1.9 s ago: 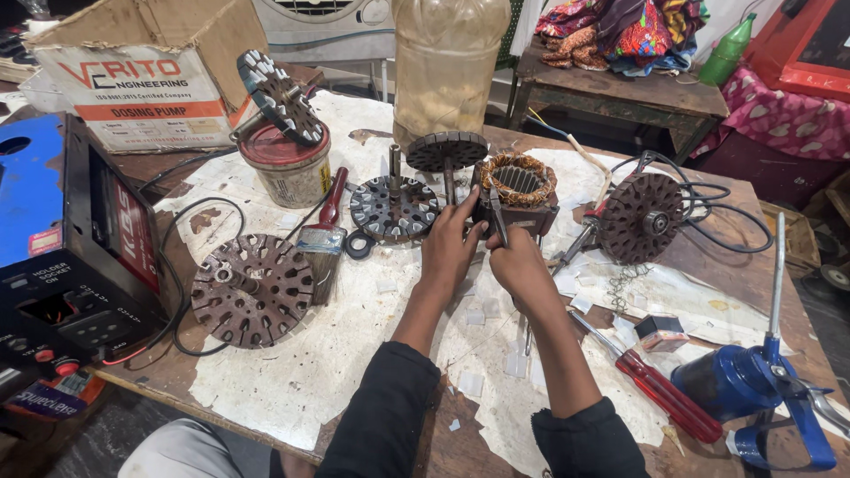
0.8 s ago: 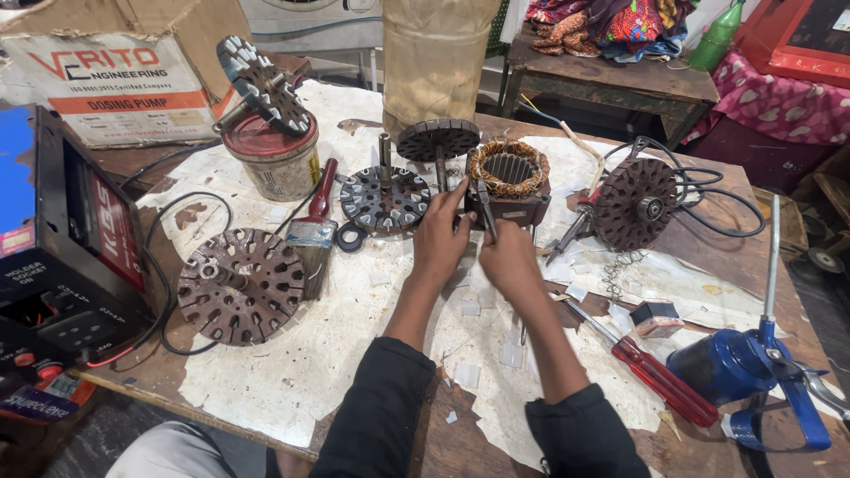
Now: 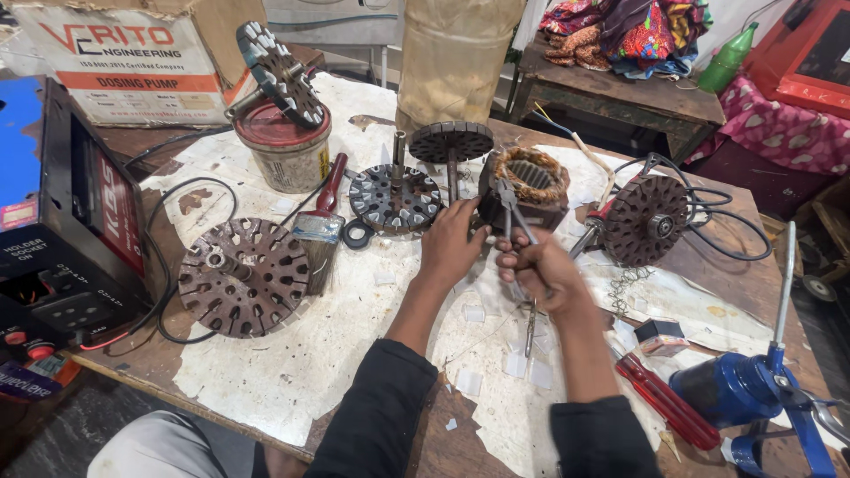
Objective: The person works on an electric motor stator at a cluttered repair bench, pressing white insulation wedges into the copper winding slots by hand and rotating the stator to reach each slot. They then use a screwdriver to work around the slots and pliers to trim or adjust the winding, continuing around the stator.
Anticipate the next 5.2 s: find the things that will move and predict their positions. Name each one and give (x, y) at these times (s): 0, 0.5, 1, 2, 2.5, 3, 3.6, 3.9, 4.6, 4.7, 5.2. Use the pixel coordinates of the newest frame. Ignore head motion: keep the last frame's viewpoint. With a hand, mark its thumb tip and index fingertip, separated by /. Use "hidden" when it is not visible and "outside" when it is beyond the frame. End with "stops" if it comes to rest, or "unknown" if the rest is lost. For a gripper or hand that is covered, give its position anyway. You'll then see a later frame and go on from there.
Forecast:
metal pliers: (514, 220) (512, 236) (467, 238) (521, 241) (499, 235) (492, 233) (489, 234) (494, 236) (510, 242) (507, 244) (531, 257)
left hand: (486, 230)/(475, 200) (475, 222)/(475, 200) (476, 221)/(474, 213) (492, 221)/(498, 181) (481, 244)/(494, 188) (475, 235)/(491, 189) (462, 216)/(470, 183) (462, 214)/(468, 185) (483, 220)/(480, 186) stops
right hand: (510, 265)/(516, 246) (514, 248)/(525, 240) (487, 272)/(459, 248) (526, 260)/(513, 243) (492, 259)/(492, 244) (477, 258)/(480, 241) (480, 255)/(484, 241) (483, 262)/(494, 243) (506, 273)/(517, 257) (507, 276)/(509, 260) (532, 276)/(518, 263)

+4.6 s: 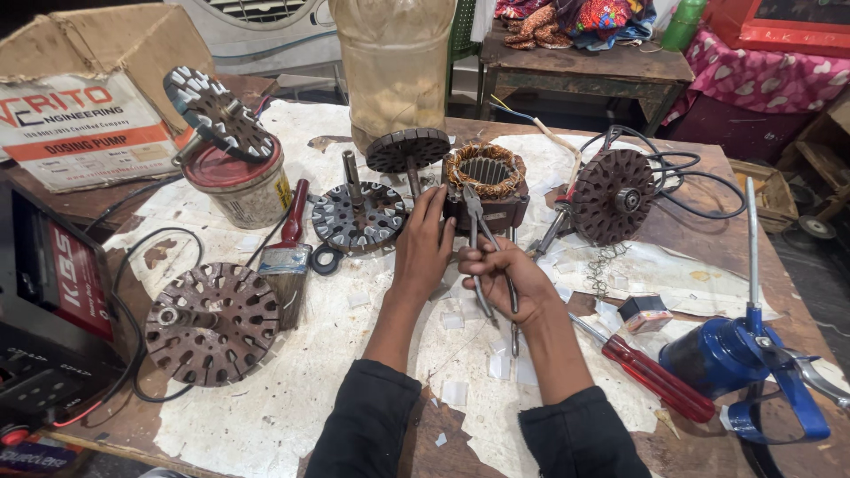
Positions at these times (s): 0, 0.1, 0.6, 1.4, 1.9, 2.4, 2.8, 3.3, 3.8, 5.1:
metal pliers: (481, 236) (479, 239) (503, 248) (492, 243) (496, 243) (508, 241) (518, 239) (522, 264) (502, 280) (491, 279)
left hand: (451, 219)/(442, 184) (451, 220)/(442, 185) (455, 223)/(447, 185) (456, 224)/(448, 187) (457, 224)/(459, 185) (464, 203)/(470, 184) (478, 194)/(471, 187) (477, 194)/(470, 181) (465, 194)/(463, 180) (455, 190)/(453, 190)
right hand: (482, 268)/(491, 250) (483, 271)/(483, 254) (507, 267)/(491, 256) (496, 263)/(483, 249) (501, 263)/(486, 249) (515, 260)/(503, 254) (527, 260)/(512, 258) (514, 270)/(512, 280) (524, 249)/(524, 257) (484, 293)/(505, 283)

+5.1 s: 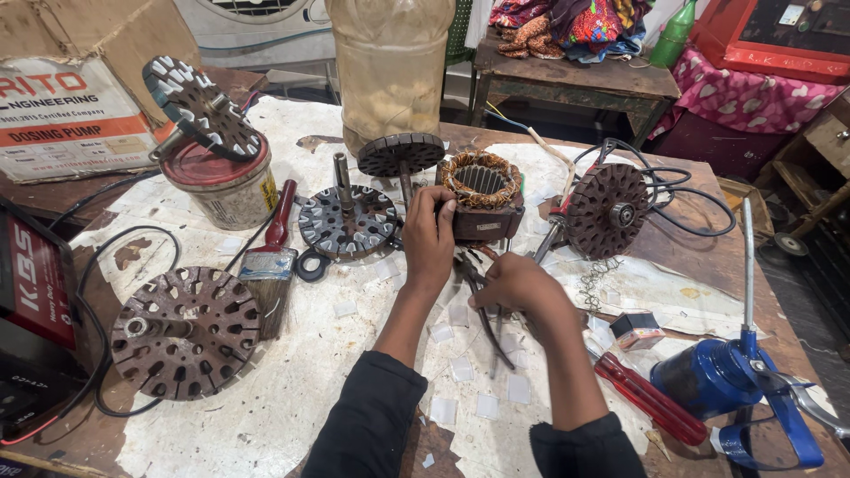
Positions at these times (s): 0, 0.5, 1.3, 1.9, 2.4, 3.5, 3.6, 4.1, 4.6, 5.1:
metal pliers: (482, 292) (464, 250) (482, 247) (475, 246) (471, 245) (471, 250) (469, 248) (486, 299) (532, 208) (526, 228)
left hand: (449, 199)/(447, 199) (435, 195)/(431, 185) (437, 196)/(431, 183) (437, 195)/(431, 183) (441, 194)/(430, 181) (442, 197)/(431, 191) (443, 197)/(433, 191) (454, 202)/(445, 195) (463, 206)/(460, 200) (453, 199)/(449, 199)
right hand: (475, 306)/(497, 296) (468, 274)/(463, 258) (483, 270)/(473, 254) (472, 248)/(468, 249) (461, 234)/(475, 239) (447, 263)/(453, 251) (449, 260)/(459, 247) (473, 302)/(483, 298) (553, 210)/(544, 179) (536, 226)/(519, 209)

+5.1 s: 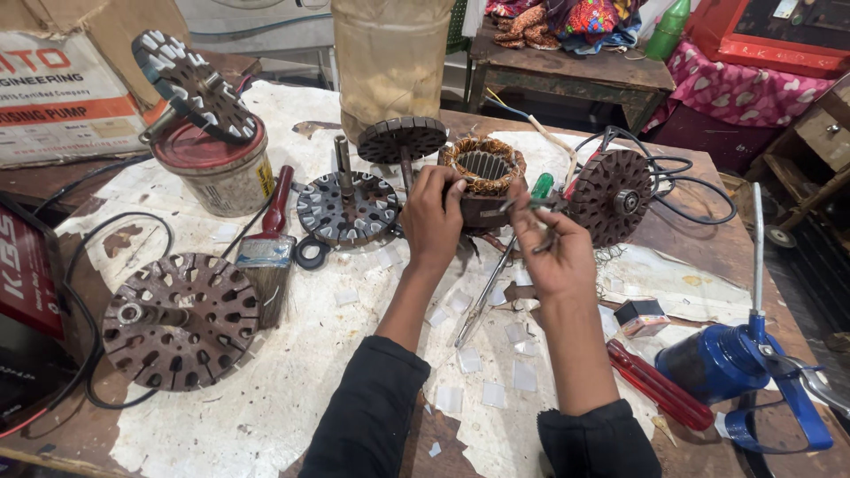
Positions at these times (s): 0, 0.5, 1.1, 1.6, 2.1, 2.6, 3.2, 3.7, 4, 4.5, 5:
metal pliers: (531, 212) (486, 229) (514, 242) (514, 242) (507, 244) (509, 247) (508, 245) (521, 247) (521, 242) (530, 222) (538, 212)
left hand: (459, 182)/(454, 181) (453, 175)/(449, 179) (465, 185)/(463, 181) (451, 186)/(452, 184) (459, 189)/(458, 182) (460, 191)/(456, 188) (461, 189)/(457, 186) (461, 183)/(457, 184) (460, 185)/(457, 185) (475, 188)/(471, 180) (479, 186)/(472, 177)
right hand: (543, 210)/(525, 193) (483, 241)/(483, 203) (533, 264)/(506, 251) (531, 261)/(503, 249) (525, 256)/(502, 248) (521, 254)/(499, 245) (519, 251)/(503, 242) (532, 254)/(513, 249) (537, 256)/(515, 248) (543, 242)/(519, 232) (546, 241)/(523, 227)

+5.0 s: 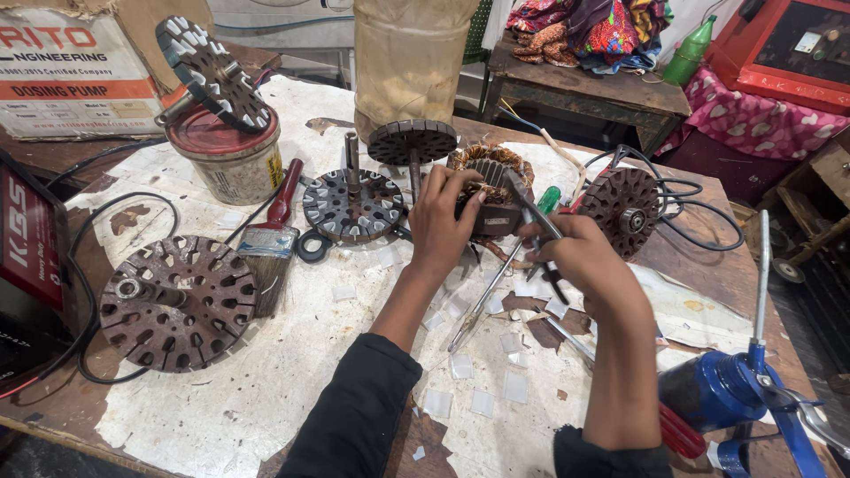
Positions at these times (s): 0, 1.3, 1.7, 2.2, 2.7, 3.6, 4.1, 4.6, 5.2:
metal pliers: (535, 220) (584, 239) (588, 254) (558, 296) stops
left hand: (482, 193)/(476, 183) (501, 196)/(478, 190) (500, 197)/(475, 188) (476, 186)/(466, 190) (484, 189)/(484, 183) (476, 187)/(472, 189) (483, 187)/(479, 182) (482, 184)/(478, 187) (468, 189)/(478, 176)
right hand: (546, 254)/(523, 238) (560, 267)/(549, 255) (574, 275)/(563, 264) (553, 289)/(561, 281) (528, 244)/(538, 223) (481, 234)/(492, 179) (473, 232)/(491, 178) (472, 236)/(492, 175) (535, 209)/(557, 166)

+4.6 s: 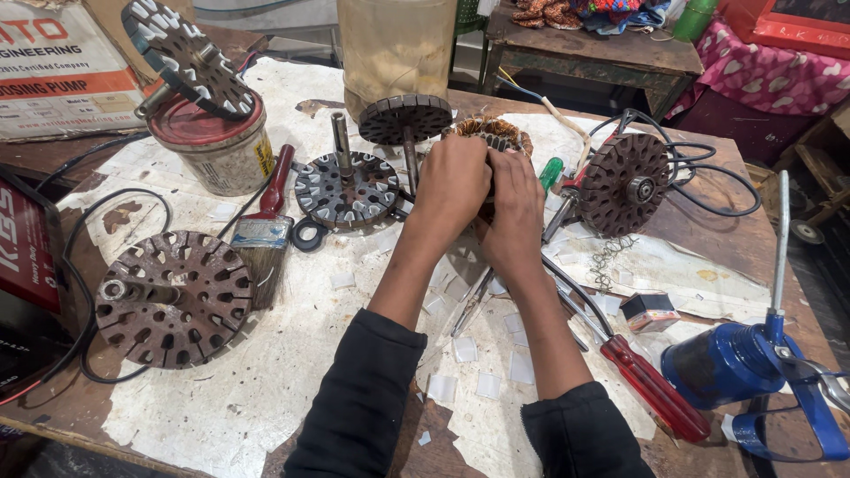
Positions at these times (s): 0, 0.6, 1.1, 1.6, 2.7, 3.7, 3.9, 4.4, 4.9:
metal pliers: (562, 285) (562, 285) (552, 281) (541, 218) (643, 158) (534, 195) (519, 199) (494, 206) (552, 184)
left hand: (480, 159)/(476, 163) (466, 166)/(476, 152) (481, 170)/(472, 154) (469, 172)/(461, 163) (478, 181)/(486, 156) (473, 173)/(485, 162) (475, 174)/(484, 161) (487, 171)/(486, 158) (484, 180)/(492, 168)
right hand: (472, 215)/(490, 150) (537, 183)/(559, 136) (535, 281)/(567, 258) (536, 230)/(541, 221) (596, 194)/(606, 144) (547, 229)/(545, 206) (546, 224)/(542, 207) (523, 217)/(536, 215) (561, 201)/(561, 201)

